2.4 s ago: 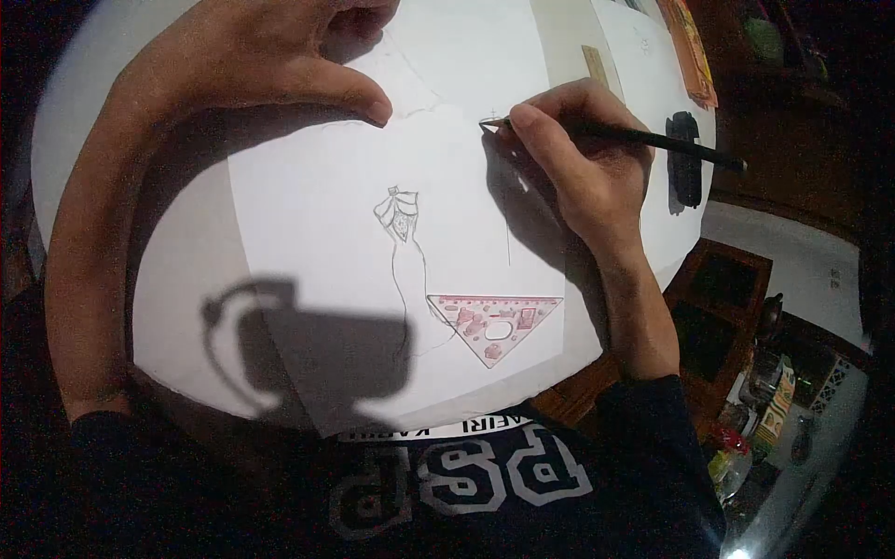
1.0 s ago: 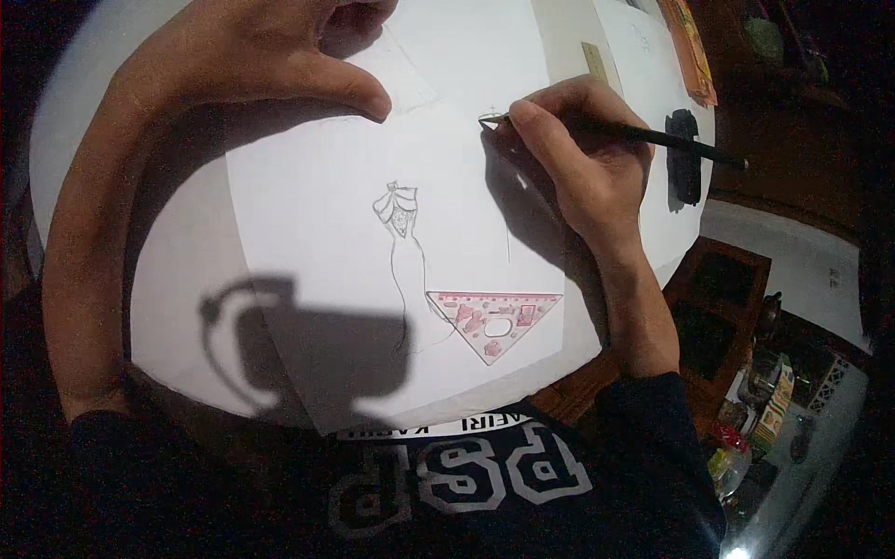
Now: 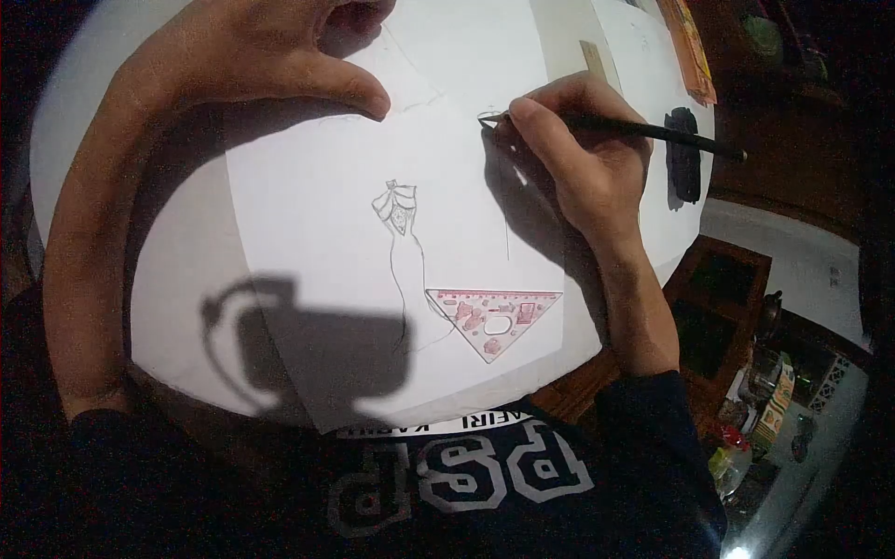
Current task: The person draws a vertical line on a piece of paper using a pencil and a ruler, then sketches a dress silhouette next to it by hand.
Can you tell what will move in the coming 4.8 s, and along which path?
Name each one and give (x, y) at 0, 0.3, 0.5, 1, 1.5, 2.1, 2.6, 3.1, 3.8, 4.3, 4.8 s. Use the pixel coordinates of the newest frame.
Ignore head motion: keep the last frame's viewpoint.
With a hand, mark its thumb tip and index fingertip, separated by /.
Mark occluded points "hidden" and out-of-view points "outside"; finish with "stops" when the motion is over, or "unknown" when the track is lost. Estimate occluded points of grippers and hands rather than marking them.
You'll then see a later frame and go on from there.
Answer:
right hand: (515, 111)/(517, 108) (516, 112)/(517, 112) (518, 114)/(520, 114) (532, 115)/(536, 118) (543, 104)/(547, 115) (542, 105)/(543, 113) (540, 102)/(547, 114) (539, 105)/(545, 117) stops

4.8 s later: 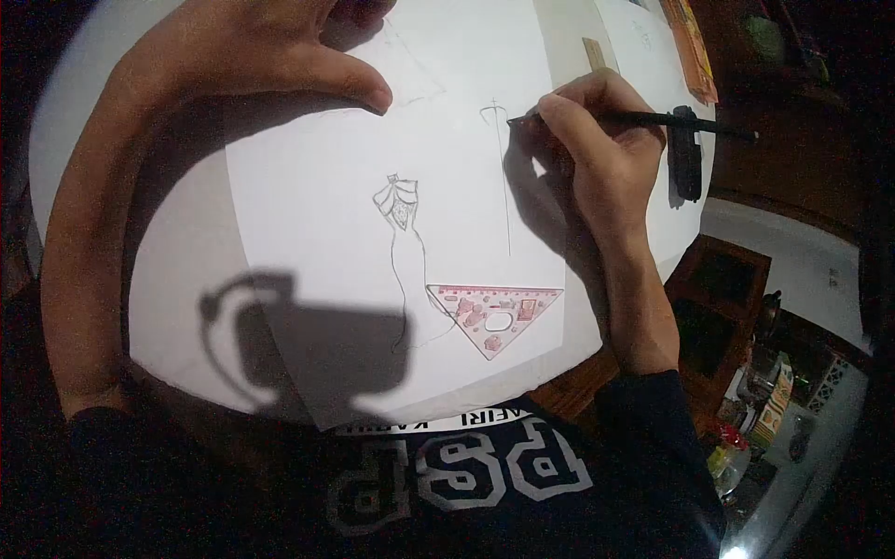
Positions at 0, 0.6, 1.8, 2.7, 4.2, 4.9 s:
right hand: (544, 103)/(551, 116) (542, 101)/(551, 114) (540, 105)/(545, 116) (542, 107)/(548, 119) (522, 109)/(530, 116) (533, 110)/(539, 117)

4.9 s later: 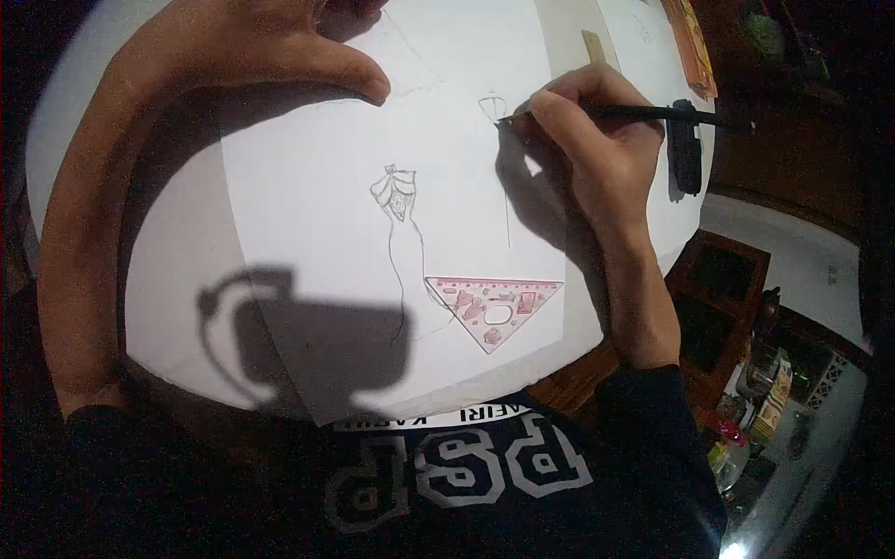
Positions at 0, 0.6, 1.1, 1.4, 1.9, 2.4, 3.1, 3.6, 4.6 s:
black pencil: (626, 112) (631, 112) (637, 104) (650, 91) (666, 147) (643, 133) (628, 136) (633, 147) (529, 321)
pink triangular ruler: (491, 306) (491, 306) (491, 306) (491, 306) (491, 306) (491, 306) (491, 306) (491, 306) (468, 286)
left hand: (375, 109)/(343, 22) (370, 105)/(339, 21) (370, 96)/(336, 16) (390, 82)/(330, 16) (414, 67)/(344, 18) (426, 68)/(354, 21) (457, 103)/(369, 33) stops
right hand: (534, 101)/(540, 108) (539, 96)/(545, 108) (559, 88)/(566, 97) (590, 63)/(583, 62) (602, 120)/(595, 100) (562, 121)/(566, 112) (544, 134)/(557, 126) (535, 147)/(550, 129) (484, 328)/(479, 301)

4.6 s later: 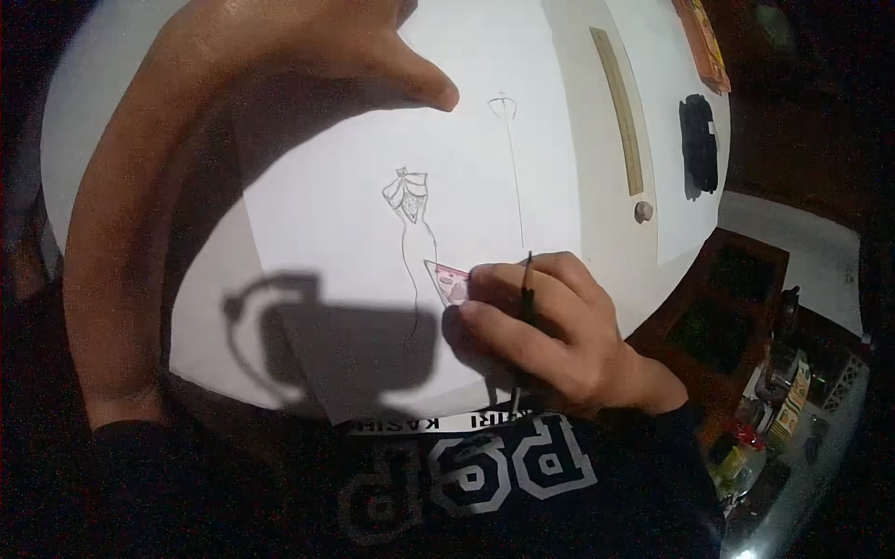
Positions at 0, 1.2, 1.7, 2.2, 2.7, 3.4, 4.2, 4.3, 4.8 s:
black pencil: (526, 324) (639, 138) (636, 140) stops
pink triangular ruler: (460, 288) (386, 304) stops
left hand: (442, 96)/(353, 40) (442, 106)/(350, 36) (438, 112)/(346, 39) (437, 111)/(347, 37) (440, 113)/(345, 37) (439, 113)/(342, 42) (442, 100)/(335, 43) (437, 113)/(338, 42) (441, 114)/(346, 39)
right hand: (480, 331)/(472, 303) (558, 116)/(563, 118) (554, 115)/(558, 118) (552, 120)/(552, 119) (549, 120)/(556, 120) (549, 122)/(548, 121) stops

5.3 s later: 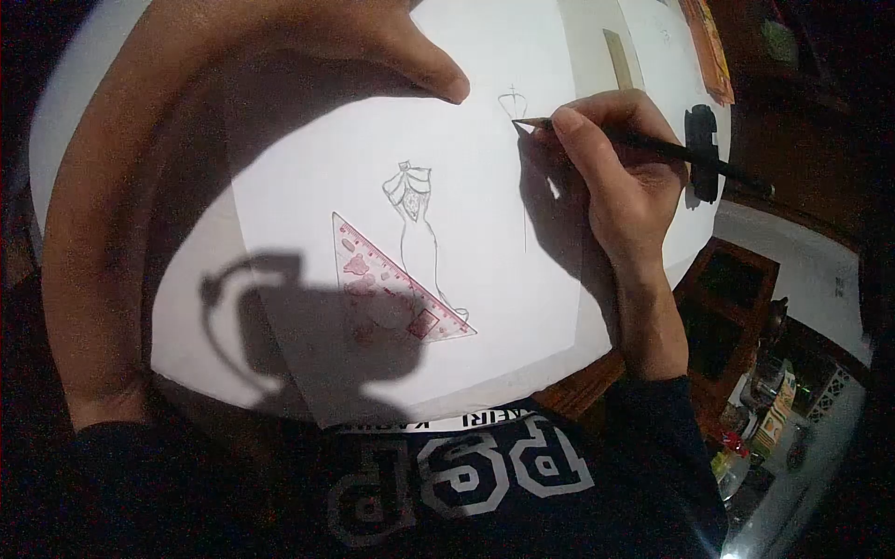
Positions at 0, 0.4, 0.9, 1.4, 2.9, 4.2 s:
black pencil: (645, 141) (644, 146) (644, 142) (652, 142) (692, 156) (649, 152)
left hand: (453, 98)/(350, 22) (446, 103)/(348, 23) (453, 94)/(350, 23) (458, 99)/(373, 15) (451, 96)/(361, 17) (467, 77)/(359, 16)
right hand: (560, 119)/(560, 115) (559, 124)/(559, 121) (562, 120)/(562, 116) (576, 115)/(578, 112) (623, 121)/(619, 103) (562, 125)/(561, 122)

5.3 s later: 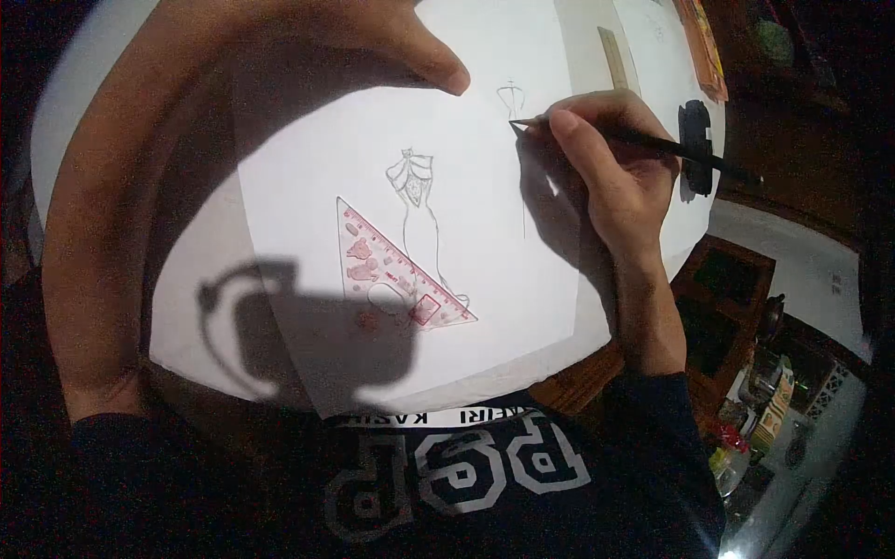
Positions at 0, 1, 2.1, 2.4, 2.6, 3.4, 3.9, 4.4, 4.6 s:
left hand: (448, 87)/(356, 17) (456, 80)/(362, 14) (465, 76)/(368, 11) (453, 83)/(365, 13) (453, 81)/(366, 13) (462, 75)/(366, 13) (464, 77)/(368, 13) (461, 83)/(367, 15) (453, 82)/(366, 13)

